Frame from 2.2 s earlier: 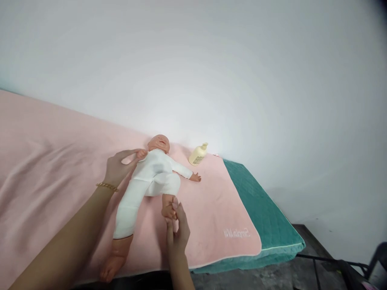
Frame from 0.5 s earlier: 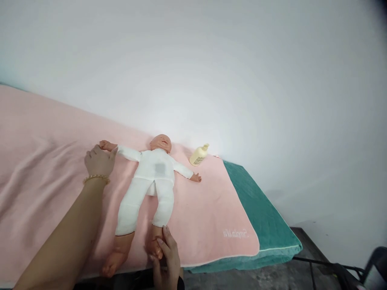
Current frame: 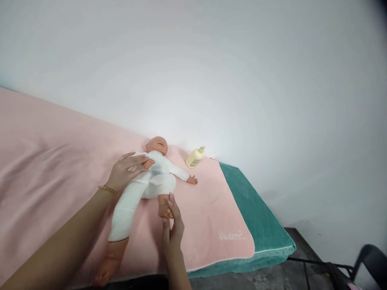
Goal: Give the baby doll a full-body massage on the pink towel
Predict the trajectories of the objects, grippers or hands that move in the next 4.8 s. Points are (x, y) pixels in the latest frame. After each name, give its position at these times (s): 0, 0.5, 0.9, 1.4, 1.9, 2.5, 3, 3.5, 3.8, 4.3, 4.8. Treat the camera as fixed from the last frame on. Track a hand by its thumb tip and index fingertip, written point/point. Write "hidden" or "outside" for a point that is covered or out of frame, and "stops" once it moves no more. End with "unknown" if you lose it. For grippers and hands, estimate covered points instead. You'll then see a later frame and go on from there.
left hand: (146, 166)/(148, 160) (150, 170)/(152, 166) (114, 145)/(112, 139) (111, 156)/(88, 154) (110, 146)/(104, 144) (148, 173)/(150, 168) (127, 152)/(126, 143) (108, 152)/(87, 155) (108, 150)/(90, 146) (136, 158)/(138, 151) (150, 172)/(151, 164)
right hand: (166, 216)/(169, 200) (168, 192)/(171, 178) (167, 219)/(171, 202) (151, 261)/(153, 244) (163, 238)/(167, 221) (169, 188)/(171, 175) (169, 220)/(170, 204) (156, 257)/(158, 239) (159, 253)/(161, 234) (169, 205)/(171, 189) (169, 196)/(172, 182)

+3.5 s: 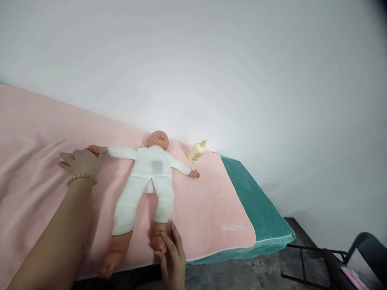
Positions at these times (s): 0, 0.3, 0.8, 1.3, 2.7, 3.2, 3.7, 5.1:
left hand: (108, 148)/(87, 151) (108, 145)/(90, 142) (137, 153)/(138, 146) (152, 167)/(153, 159) unknown
right hand: (161, 249)/(162, 232) (164, 245)/(165, 228) (173, 200)/(174, 184) (172, 191)/(174, 177) (163, 245)/(164, 226) (174, 204)/(176, 189) (173, 202)/(174, 188) (170, 232)/(173, 214)

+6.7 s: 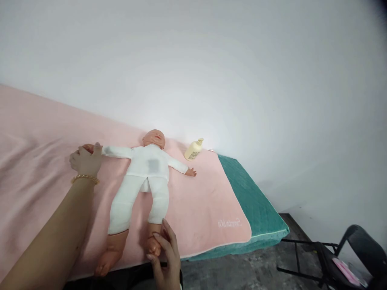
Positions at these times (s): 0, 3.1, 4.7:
baby doll in white bodysuit: (148, 173) (179, 196) (147, 175)
left hand: (98, 146)/(86, 150) (182, 184)/(191, 163) unknown

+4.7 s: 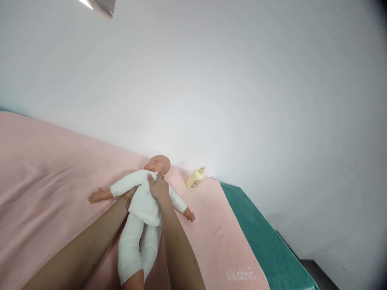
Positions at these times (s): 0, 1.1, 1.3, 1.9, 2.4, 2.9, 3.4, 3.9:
baby doll in white bodysuit: (147, 207) (148, 206) (149, 206) (155, 205) (149, 204) (149, 205) stops

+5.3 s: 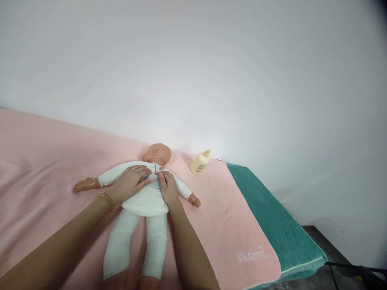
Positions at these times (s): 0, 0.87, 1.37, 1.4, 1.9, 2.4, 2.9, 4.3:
left hand: (153, 180)/(152, 174) (153, 180)/(154, 169) (152, 178)/(154, 169) (152, 178)/(153, 169) (147, 210)/(147, 213) (148, 206)/(143, 211) (150, 207)/(146, 208) (153, 182)/(155, 174)
right hand: (161, 174)/(154, 174) (159, 175)/(156, 169) (161, 175)/(157, 170) (164, 174)/(159, 170) (155, 202)/(157, 214) (158, 199)/(154, 208) (158, 197)/(151, 205) (157, 184)/(156, 173)

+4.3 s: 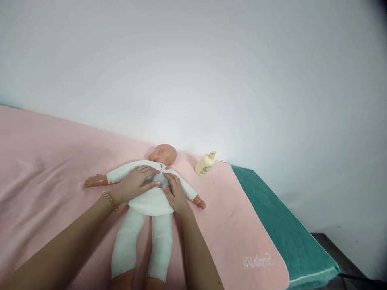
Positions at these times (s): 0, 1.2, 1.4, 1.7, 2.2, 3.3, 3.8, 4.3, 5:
left hand: (160, 183)/(161, 175) (159, 182)/(158, 171) (159, 182)/(158, 173) (158, 182)/(158, 170) (158, 181)/(158, 170) (152, 215)/(152, 214) (151, 203)/(150, 206) (146, 191)/(155, 194) (146, 183)/(156, 185)
right hand: (163, 185)/(162, 174) (161, 179)/(159, 172) (160, 179)/(157, 175) (160, 179)/(160, 171) (164, 178)/(162, 171) (156, 202)/(162, 213) (158, 196)/(156, 204) (162, 186)/(157, 195) (166, 182)/(161, 188)

